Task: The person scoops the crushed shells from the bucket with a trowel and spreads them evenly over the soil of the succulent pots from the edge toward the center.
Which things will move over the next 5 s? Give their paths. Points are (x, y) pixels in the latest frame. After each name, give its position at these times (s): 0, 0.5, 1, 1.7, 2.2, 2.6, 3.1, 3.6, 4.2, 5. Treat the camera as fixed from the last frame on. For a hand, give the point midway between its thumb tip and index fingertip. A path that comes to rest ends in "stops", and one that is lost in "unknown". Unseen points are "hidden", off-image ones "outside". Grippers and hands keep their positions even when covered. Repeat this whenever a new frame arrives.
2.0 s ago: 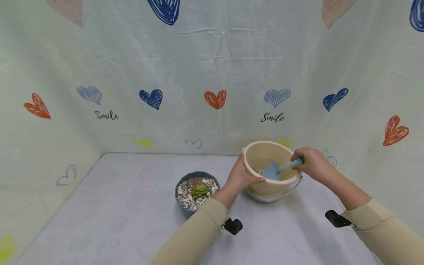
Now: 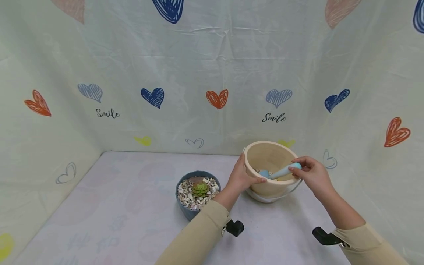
light blue trowel: (276, 174) (279, 174) (281, 174) (286, 174) (287, 173) (286, 173) (287, 170) (280, 168) (251, 175) (224, 185)
left hand: (254, 165) (253, 166) (253, 165) (253, 165) (253, 166) (250, 167) (244, 172) (230, 181) (191, 184) (181, 193)
right hand: (291, 166) (302, 170) (303, 170) (310, 177) (312, 178) (311, 178) (315, 174) (309, 171) (279, 174) (248, 183)

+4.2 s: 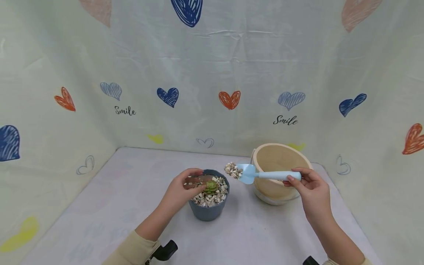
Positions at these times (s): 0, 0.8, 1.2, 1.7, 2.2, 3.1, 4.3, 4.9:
light blue trowel: (261, 175) (234, 184) (232, 183) (227, 179) (224, 176) (223, 172) stops
left hand: (201, 181) (191, 190) (195, 187) (197, 186) (197, 186) (198, 187) (199, 189) (203, 190)
right hand: (289, 175) (257, 184) (252, 182) (245, 175) (241, 170) (236, 160) (237, 156) (234, 156)

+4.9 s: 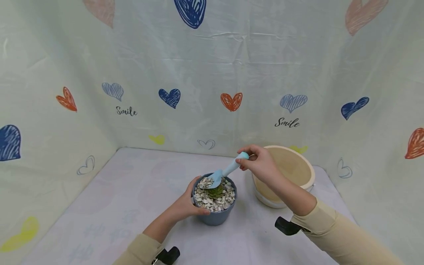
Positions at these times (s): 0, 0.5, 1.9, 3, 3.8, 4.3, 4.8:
light blue trowel: (225, 172) (225, 172) (229, 170) (230, 169) (245, 170) (276, 165) (307, 165)
right hand: (236, 158) (236, 157) (237, 154) (238, 154) (255, 155) (291, 151) (327, 152)

